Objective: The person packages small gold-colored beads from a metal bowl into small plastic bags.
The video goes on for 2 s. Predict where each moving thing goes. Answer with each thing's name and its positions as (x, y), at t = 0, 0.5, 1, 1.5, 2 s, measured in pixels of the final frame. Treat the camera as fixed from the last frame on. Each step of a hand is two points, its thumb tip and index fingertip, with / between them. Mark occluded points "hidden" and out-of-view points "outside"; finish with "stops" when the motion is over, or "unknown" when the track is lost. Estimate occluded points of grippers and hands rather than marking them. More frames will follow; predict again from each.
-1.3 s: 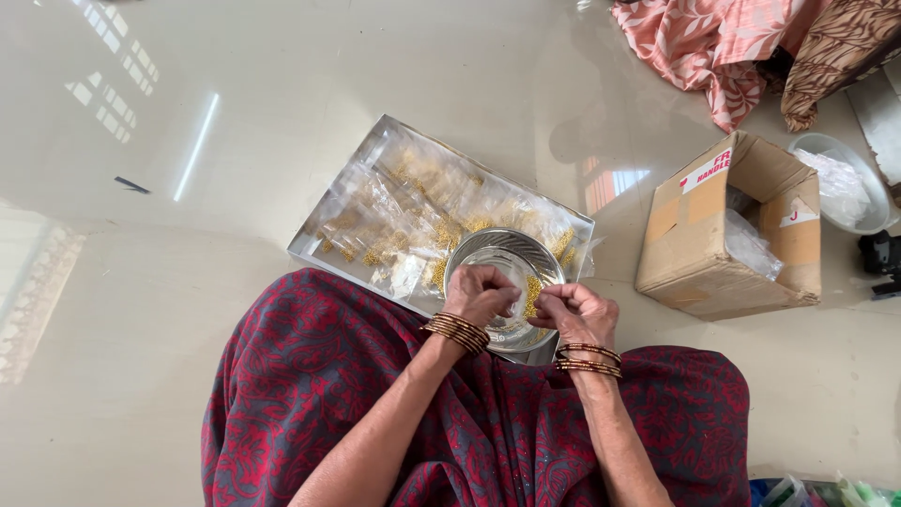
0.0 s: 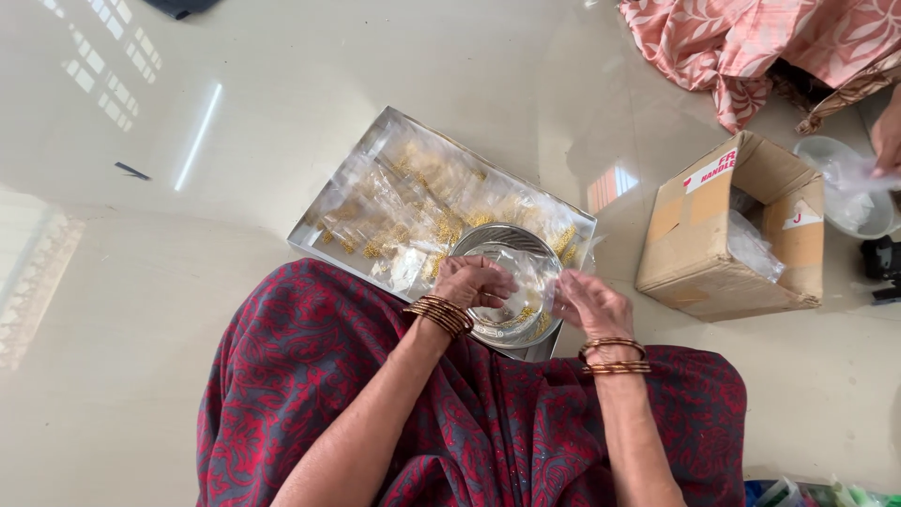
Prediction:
small clear plastic bag: (531, 286) (532, 287) (522, 281) (510, 278) (512, 289)
left hand: (502, 271)/(503, 275) (516, 280)/(512, 280) (500, 276)/(510, 273) (498, 297)/(501, 288) (500, 310)/(503, 294)
right hand: (565, 278)/(565, 272) (563, 280)/(560, 278) (545, 287)/(556, 277) (508, 309)/(505, 291) (508, 317)/(509, 303)

